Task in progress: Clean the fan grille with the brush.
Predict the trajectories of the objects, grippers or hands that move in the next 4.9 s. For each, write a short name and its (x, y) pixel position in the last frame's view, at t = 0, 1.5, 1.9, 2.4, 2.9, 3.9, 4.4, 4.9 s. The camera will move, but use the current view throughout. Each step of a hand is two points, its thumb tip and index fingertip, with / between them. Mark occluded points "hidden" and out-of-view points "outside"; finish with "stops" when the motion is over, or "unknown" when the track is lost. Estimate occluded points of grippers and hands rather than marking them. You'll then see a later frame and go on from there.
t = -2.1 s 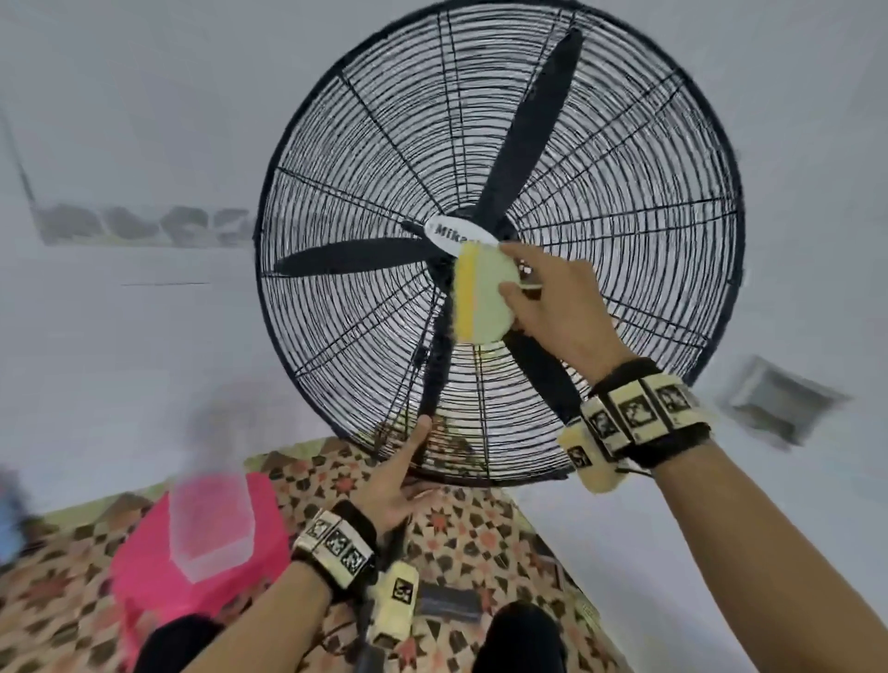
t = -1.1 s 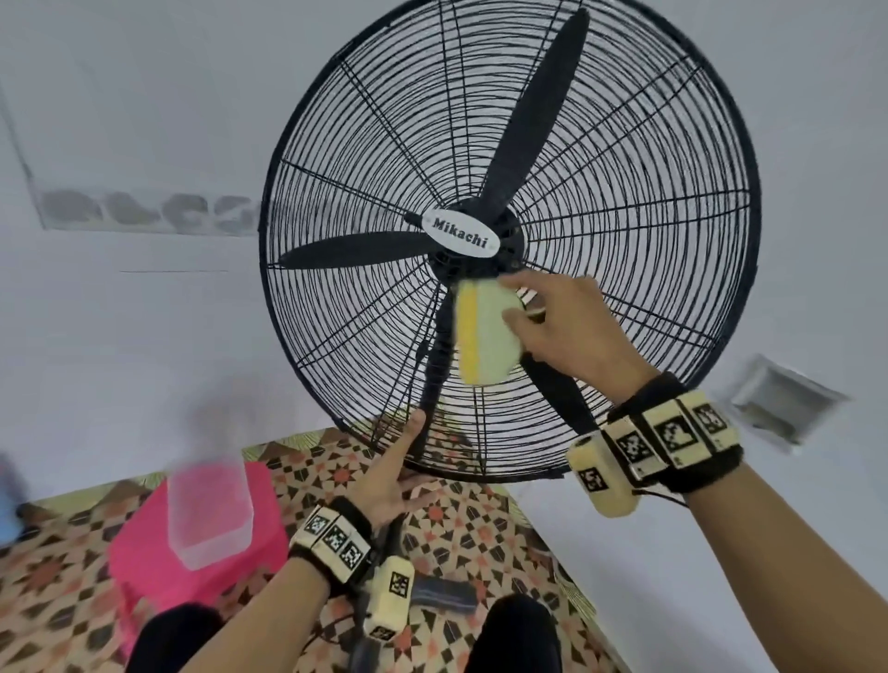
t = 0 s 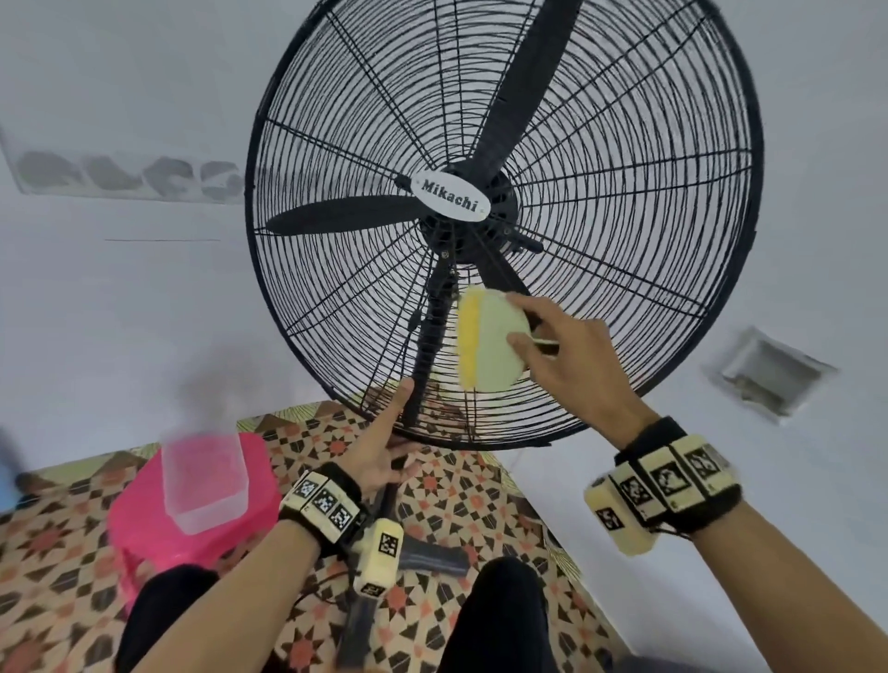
green brush with yellow bristles: (490, 340) (484, 440) (478, 451) (477, 457) (475, 453) (473, 445) (480, 426) (457, 423)
left hand: (413, 385)/(422, 417) (412, 385)/(417, 417) (410, 386)/(417, 414) (410, 387)/(419, 411) (408, 386)/(416, 413) (407, 384)/(414, 409) (411, 384)/(417, 412) (436, 402)/(432, 356)
right hand: (513, 339)/(509, 299) (507, 448)/(502, 400) (498, 466)/(499, 445) (487, 490)/(499, 485) (480, 497)/(495, 493) (487, 475)/(505, 474) (488, 453)/(507, 458) (474, 411)/(479, 399)

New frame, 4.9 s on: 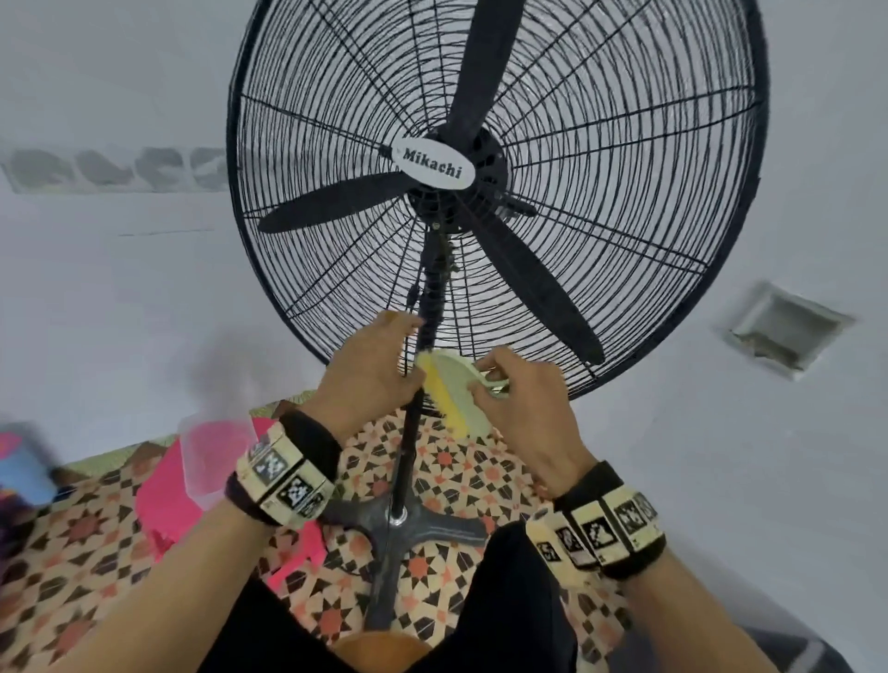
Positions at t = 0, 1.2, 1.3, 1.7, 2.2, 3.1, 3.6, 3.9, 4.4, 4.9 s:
green brush with yellow bristles: (455, 391) (446, 240) (443, 240) (480, 225) (454, 257) (496, 268) (462, 301) (482, 321) (497, 314) (493, 334)
left hand: (433, 372)/(428, 326) (413, 221)/(427, 226) (410, 207)/(426, 212) (431, 201)/(452, 203) (414, 241)/(434, 237) (449, 254)/(472, 254) (445, 271)/(462, 280) (455, 300)/(473, 305) (469, 279)/(489, 291) (461, 308)/(482, 314)
right hand: (471, 378)/(476, 366) (648, 308)/(658, 317) (649, 309)/(657, 319) (645, 305)/(647, 323) (645, 301)/(651, 324) (644, 308)/(660, 330) stops

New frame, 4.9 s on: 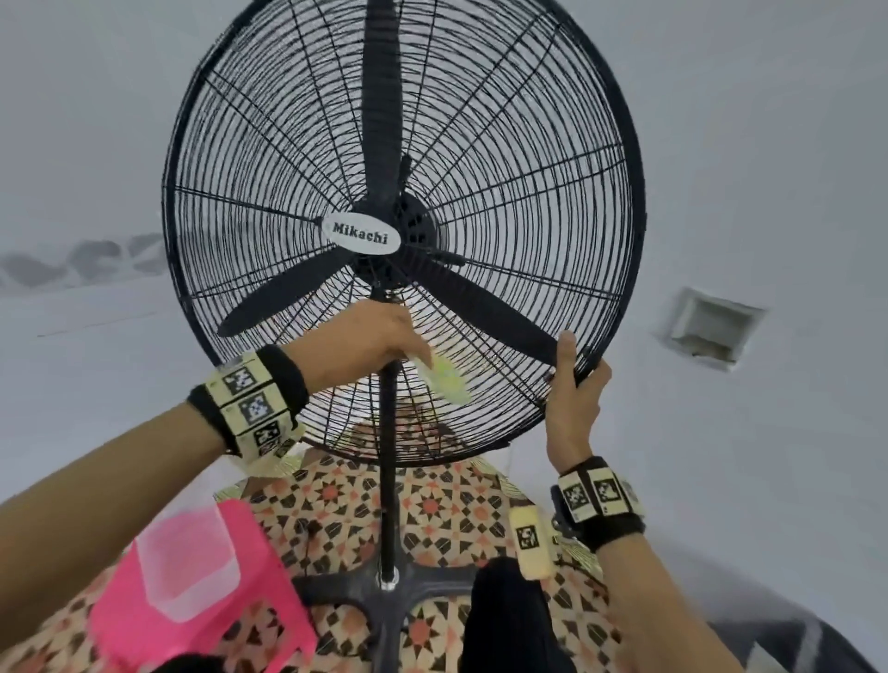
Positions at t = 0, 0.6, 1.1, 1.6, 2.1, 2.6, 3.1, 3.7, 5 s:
green brush with yellow bristles: (443, 379) (452, 376) (476, 369) (472, 401) (451, 421) (482, 427) (462, 447) (457, 462) (390, 491)
black pedestal fan with grille: (398, 230) (399, 231) (394, 235) (397, 235) (399, 238) (400, 237) (401, 248) (401, 249) (410, 253)
left hand: (408, 359)/(429, 361) (412, 357)/(437, 355) (442, 365)/(461, 361) (437, 397)/(455, 396) (423, 412)/(441, 409) (449, 418)/(469, 414) (424, 440)/(446, 434) (420, 472)/(438, 460) (357, 509)/(378, 489)
right hand: (573, 336)/(595, 351) (570, 334)/(592, 350) (565, 337)/(583, 351) (562, 334)/(583, 353) (566, 342)/(584, 356) (558, 338)/(583, 355) (530, 341)/(557, 344) (523, 350)/(548, 356) (513, 355)/(545, 357)

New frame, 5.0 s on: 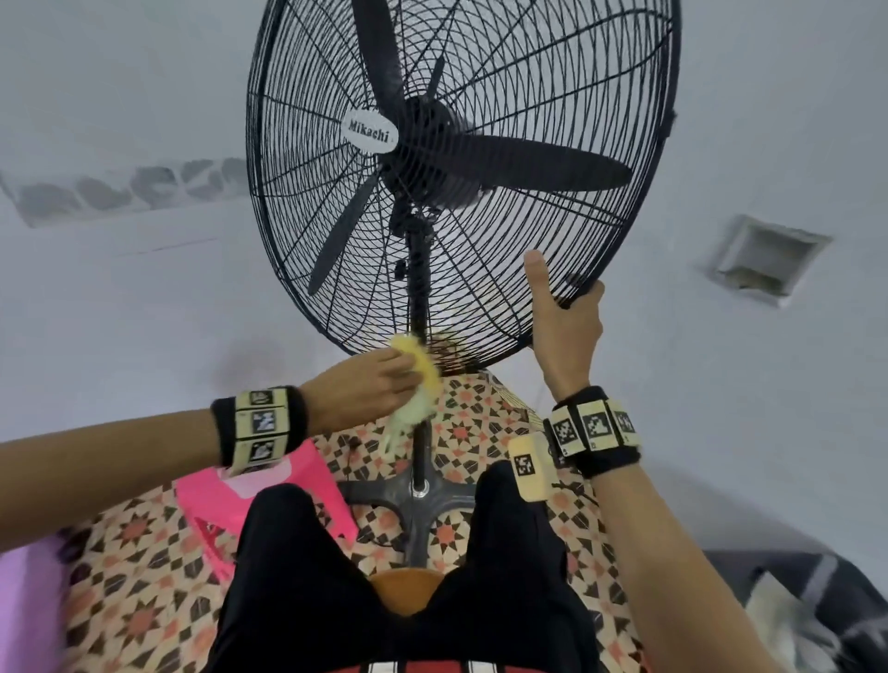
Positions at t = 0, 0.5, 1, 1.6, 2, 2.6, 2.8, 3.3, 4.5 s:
green brush with yellow bristles: (415, 389) (417, 382) (367, 186) (403, 191) (413, 204) (428, 241) (412, 211) (416, 217) (412, 211)
black pedestal fan with grille: (434, 153) (433, 151) (433, 140) stops
left hand: (386, 401)/(404, 386) (404, 377)/(419, 368) (372, 198)/(329, 126) (384, 181)/(386, 169) (388, 190)/(388, 184) (404, 227)/(404, 221) (393, 210)/(391, 205) (395, 216)/(388, 211) (415, 211)/(404, 221)
right hand: (532, 256)/(567, 265) (538, 257)/(568, 266) (552, 262)/(573, 270) (578, 225)/(602, 232) (580, 225)/(602, 234) (577, 228)/(598, 238) (576, 224)/(596, 236) (575, 227)/(594, 236) (572, 233)/(595, 241)

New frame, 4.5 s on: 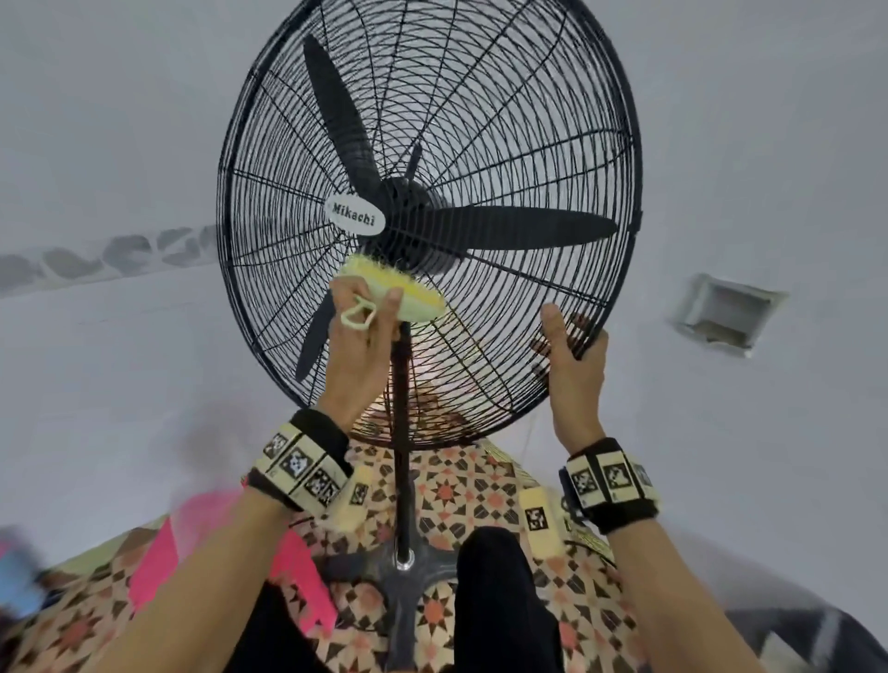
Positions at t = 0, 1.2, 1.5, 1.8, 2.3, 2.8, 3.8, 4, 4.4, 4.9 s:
green brush with yellow bristles: (394, 294) (479, 412) (470, 394) (451, 373) (446, 441) (398, 420) (413, 346) (410, 306) (397, 247) (374, 234)
left hand: (397, 295)/(386, 303) (500, 437)/(472, 424) (492, 413)/(465, 406) (459, 387)/(431, 379) (485, 492)/(444, 481) (431, 468)/(391, 462) (404, 344)/(382, 351) (386, 296)/(377, 301) (368, 256)/(366, 255) (347, 230)/(347, 238)
right hand: (551, 310)/(573, 313) (547, 317)/(563, 322) (547, 323)/(553, 327) (545, 321)/(554, 328) (501, 332)/(521, 343) (487, 333)/(509, 350) (530, 340)/(536, 334) (549, 337)/(547, 332) (558, 308)/(572, 305) (557, 292)/(579, 297)

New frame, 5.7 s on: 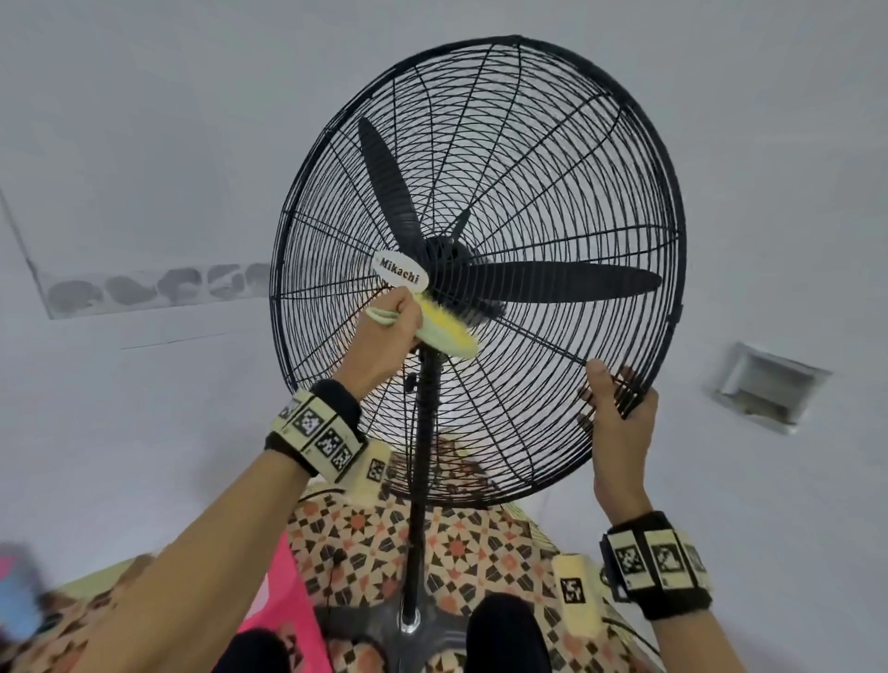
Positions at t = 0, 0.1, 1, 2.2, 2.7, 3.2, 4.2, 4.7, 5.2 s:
green brush with yellow bristles: (440, 327) (437, 331) (458, 331) (488, 334) (490, 364) (496, 414) (469, 417) (503, 408) (516, 402)
black pedestal fan with grille: (454, 275) (456, 275) (454, 276) (456, 280) (461, 282) (465, 284) (462, 287) stops
left hand: (414, 304)/(414, 321) (411, 301)/(410, 316) (425, 318)/(433, 336) (461, 333)/(457, 345) (463, 348)/(460, 370) (470, 384)/(470, 404) (445, 381)/(460, 393) (482, 406)/(472, 429) (512, 422)/(499, 442)
right hand: (598, 366)/(617, 369) (599, 366)/(619, 369) (594, 364)/(615, 372) (587, 372)/(611, 378) (591, 371)/(618, 378) (615, 373)/(616, 384) (598, 369)/(578, 387) (586, 362)/(572, 382) (575, 358)/(562, 386)

